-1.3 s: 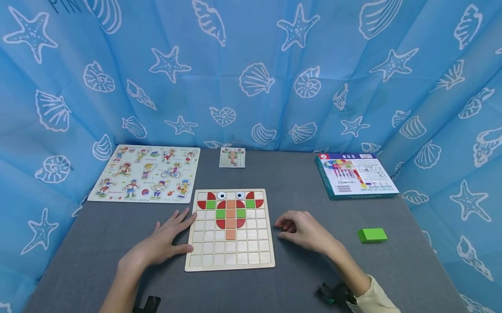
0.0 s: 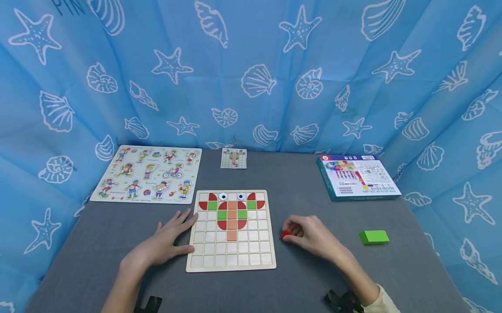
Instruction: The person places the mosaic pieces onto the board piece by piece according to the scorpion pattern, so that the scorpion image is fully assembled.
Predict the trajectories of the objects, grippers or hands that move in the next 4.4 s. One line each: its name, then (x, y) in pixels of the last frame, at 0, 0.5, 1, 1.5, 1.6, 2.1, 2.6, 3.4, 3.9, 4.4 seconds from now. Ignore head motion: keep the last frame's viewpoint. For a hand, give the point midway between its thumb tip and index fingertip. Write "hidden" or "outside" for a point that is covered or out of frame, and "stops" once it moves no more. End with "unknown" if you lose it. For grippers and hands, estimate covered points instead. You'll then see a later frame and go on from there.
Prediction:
red quarter-circle mosaic piece: (286, 234) (246, 244) (231, 248) stops
red triangle mosaic piece: (290, 223) (290, 223) (290, 223) (290, 223) (290, 223) (290, 222) (290, 222) (254, 233) (242, 237) (242, 237)
right hand: (288, 237) (253, 245) (238, 247) (237, 250) (237, 249) (268, 234) (292, 223) (260, 233) (247, 236) (262, 232)

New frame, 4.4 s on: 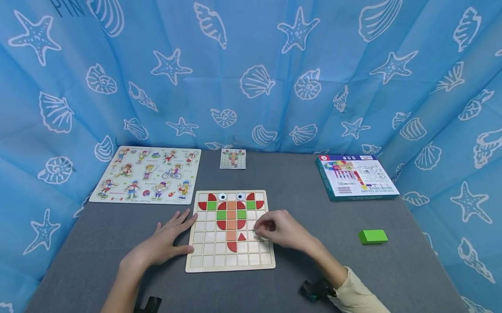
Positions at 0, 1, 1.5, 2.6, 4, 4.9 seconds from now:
red triangle mosaic piece: (294, 229) (294, 229) (258, 243) (242, 247) stops
right hand: (261, 232) (298, 230) (264, 244) (248, 248) (245, 249) (247, 238)

